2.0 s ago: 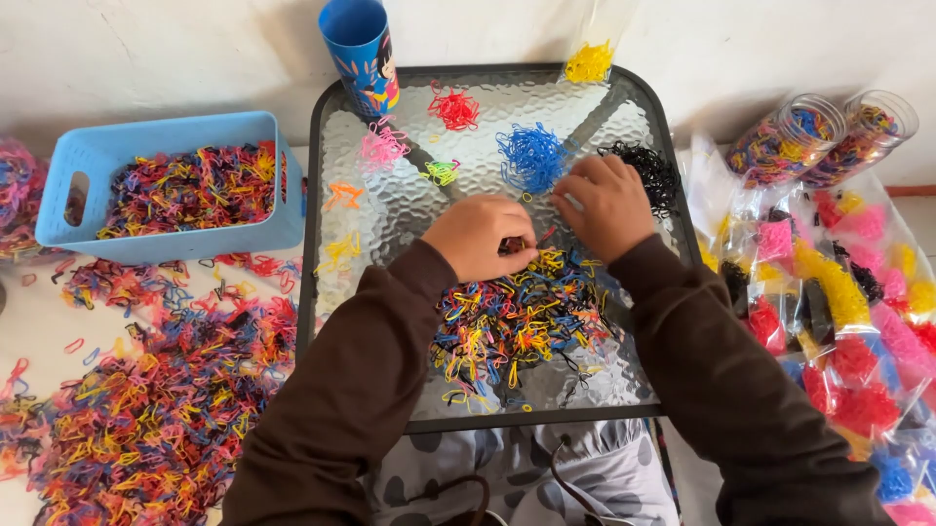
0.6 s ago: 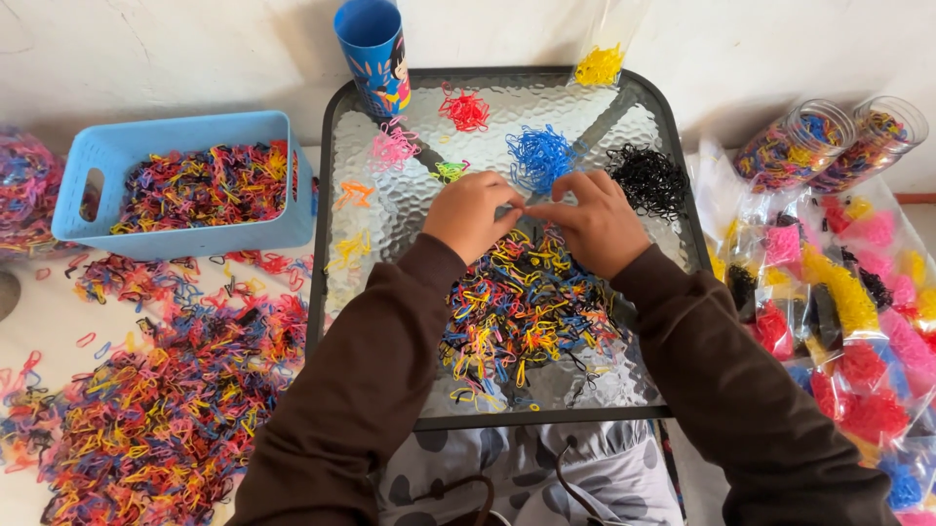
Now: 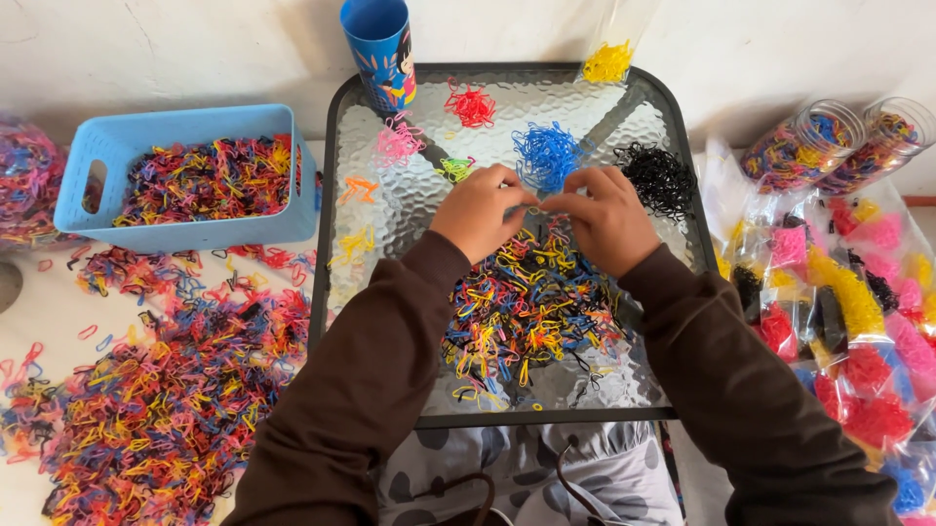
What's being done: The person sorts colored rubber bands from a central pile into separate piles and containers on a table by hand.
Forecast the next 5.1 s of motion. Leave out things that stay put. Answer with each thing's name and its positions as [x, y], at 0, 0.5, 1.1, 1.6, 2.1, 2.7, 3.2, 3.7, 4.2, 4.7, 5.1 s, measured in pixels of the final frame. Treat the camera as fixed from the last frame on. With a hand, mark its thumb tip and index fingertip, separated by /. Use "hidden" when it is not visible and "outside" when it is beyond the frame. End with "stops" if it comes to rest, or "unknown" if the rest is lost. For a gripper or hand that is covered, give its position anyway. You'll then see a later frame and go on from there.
yellow rubber band: hidden hidden hidden hidden [557, 206] [551, 227] [558, 213] [555, 211] [543, 208] [425, 176] [342, 255]
left hand: [523, 210]/[529, 204] [522, 210]/[529, 206] [533, 217]/[533, 211] [539, 207]/[544, 201] [549, 206]/[555, 199] [549, 219]/[551, 215] [514, 191]/[544, 181] [540, 211]/[549, 198] [539, 209]/[543, 209] [415, 167]/[409, 169] [333, 265]/[332, 256]
right hand: [572, 201]/[540, 207] [574, 201]/[548, 212] [567, 216]/[550, 215] [550, 211]/[552, 209] [568, 202]/[563, 210] [548, 235]/[555, 214] [553, 217]/[565, 204] [554, 217]/[563, 203] [550, 216]/[556, 199] [563, 207]/[557, 197] [553, 214]/[546, 206]

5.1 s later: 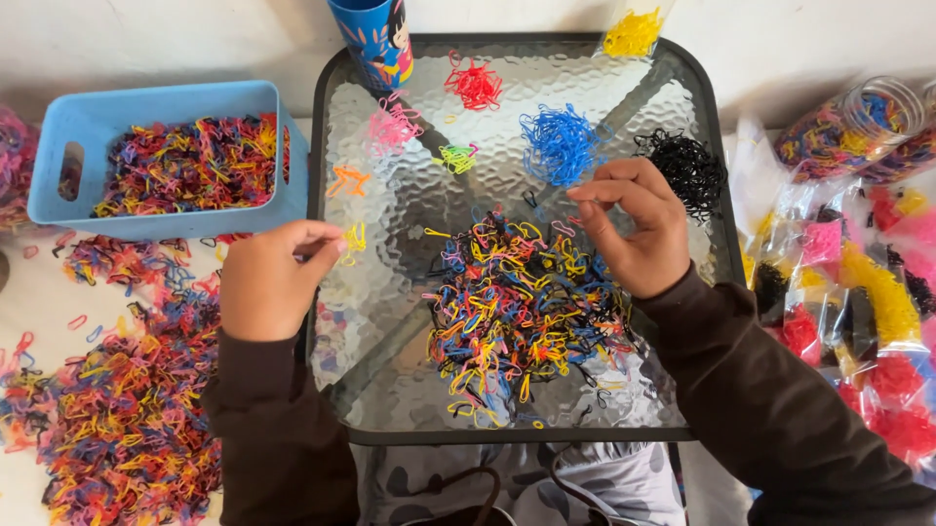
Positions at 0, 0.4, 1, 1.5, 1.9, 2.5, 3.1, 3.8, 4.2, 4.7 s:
small bunch of yellow rubber bands: hidden hidden hidden hidden [542, 238] [541, 235] [536, 240] [555, 218] [557, 206] [551, 197]
left hand: [340, 248]/[339, 238] [324, 235]/[331, 214] [514, 263]/[513, 216] [536, 262]/[532, 245] [547, 242]/[542, 241] [546, 248]/[524, 244] [546, 249]/[520, 246] [549, 250]/[526, 238] [547, 248]/[534, 227] [550, 210]/[550, 194]
right hand: [581, 200]/[573, 192] [582, 198]/[573, 193] [557, 219]/[547, 206] [554, 233]/[552, 226] [560, 234]/[557, 230] [562, 223]/[563, 218] [560, 225]/[558, 221] [555, 226]/[557, 221] [560, 214]/[563, 208] [553, 207]/[553, 204]

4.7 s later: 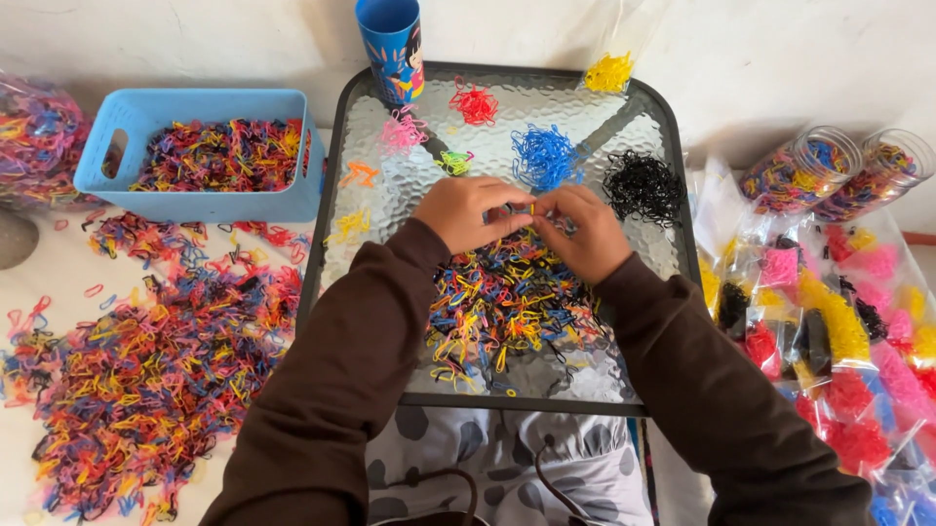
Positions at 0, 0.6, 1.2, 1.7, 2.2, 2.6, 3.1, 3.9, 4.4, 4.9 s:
small bunch of yellow rubber bands: [532, 207] [523, 196] [522, 206] [531, 197] [525, 196] [518, 178] [519, 183] [518, 175] [374, 182] [354, 203]
left hand: [531, 217]/[531, 203] [517, 196]/[517, 192] [515, 200]/[517, 200] [520, 201]/[525, 196] [519, 188]/[522, 187] [506, 180]/[506, 175] [508, 188]/[508, 180] [509, 181]/[509, 171] [366, 185]/[367, 176] [340, 205]/[346, 202]
right hand: [535, 218]/[535, 214] [545, 222]/[541, 216] [535, 218]/[534, 208] [541, 201]/[541, 197] [529, 206]/[529, 196] [502, 243]/[501, 233] [529, 204]/[528, 199] [534, 208]/[527, 197] [521, 201]/[514, 199] [524, 199]/[518, 197]

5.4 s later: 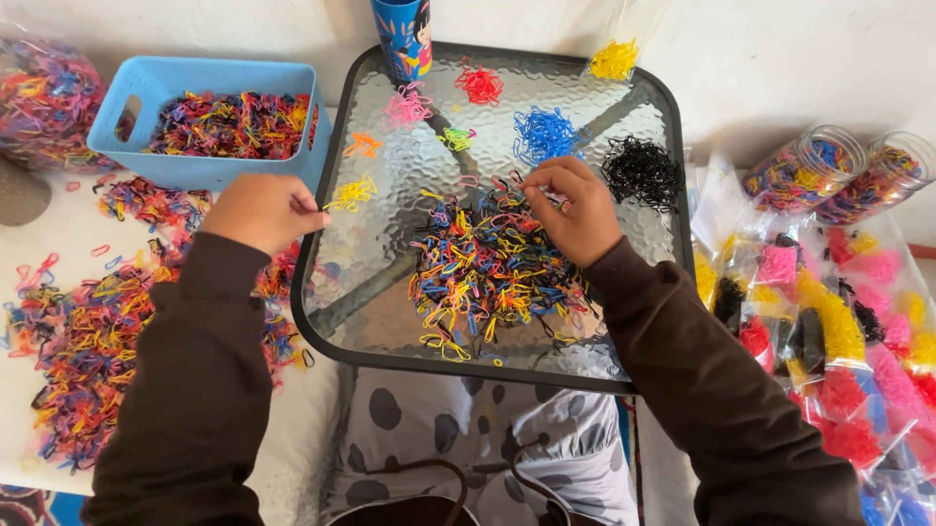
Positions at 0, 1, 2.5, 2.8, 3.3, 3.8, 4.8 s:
yellow rubber band: hidden hidden hidden [461, 224] [468, 216] [384, 142] hidden
left hand: [325, 221]/[314, 213] [460, 226]/[469, 218] [435, 208]/[446, 200] [453, 215]/[462, 215] [462, 216]/[463, 215] [383, 153]/[383, 142] [360, 171]/[372, 163]
right hand: [529, 187]/[525, 186] [535, 181]/[531, 180] [545, 225]/[545, 217] [543, 223]/[546, 215] [541, 219]/[544, 218] stops

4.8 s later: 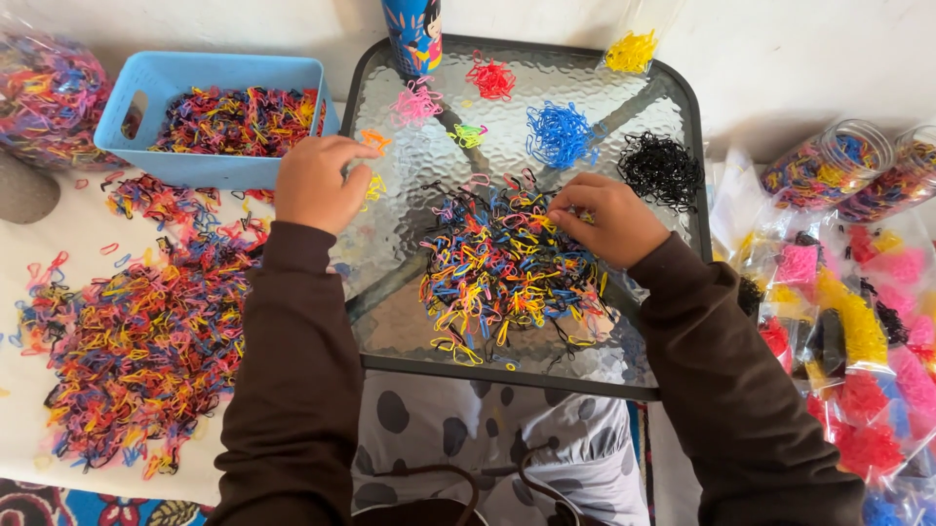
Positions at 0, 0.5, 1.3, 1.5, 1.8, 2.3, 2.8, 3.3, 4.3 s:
black rubber band: hidden hidden [498, 193] [516, 190] [543, 192] [549, 192] [558, 187] hidden hidden
left hand: [365, 169]/[376, 161] [400, 185]/[402, 174] [489, 195]/[487, 189] [507, 193]/[506, 187] [538, 196]/[534, 187] [540, 176]/[540, 170] [551, 191]/[554, 183] [537, 172]/[549, 159] [551, 170]/[564, 156]
right hand: [550, 213]/[553, 212] [549, 214]/[552, 213] [547, 215]/[549, 216] [545, 213]/[546, 209] [541, 210]/[547, 190] [553, 201]/[563, 204] [556, 191]/[560, 190] [626, 150]/[626, 153] [610, 155]/[611, 154]

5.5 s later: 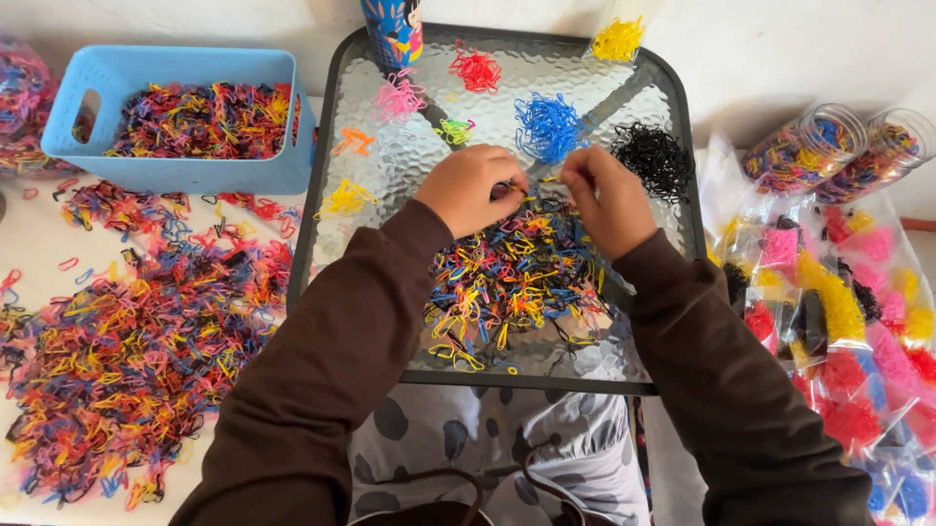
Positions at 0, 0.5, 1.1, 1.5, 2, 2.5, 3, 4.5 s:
black rubber band: hidden hidden hidden hidden hidden [547, 204] [549, 184] [540, 181]
left hand: [521, 197]/[518, 192] [526, 207]/[510, 208] [531, 200]/[516, 209] [537, 215]/[536, 216] [537, 214]/[535, 214] [534, 214]/[537, 208] [542, 200]/[542, 180] [530, 179]/[529, 180]
right hand: [563, 175]/[566, 174] [559, 183]/[554, 172] [560, 181]/[566, 191] [565, 192]/[565, 188] [561, 193]/[558, 186] [554, 202]/[555, 198] [558, 189]/[561, 187] [559, 178]/[563, 180]

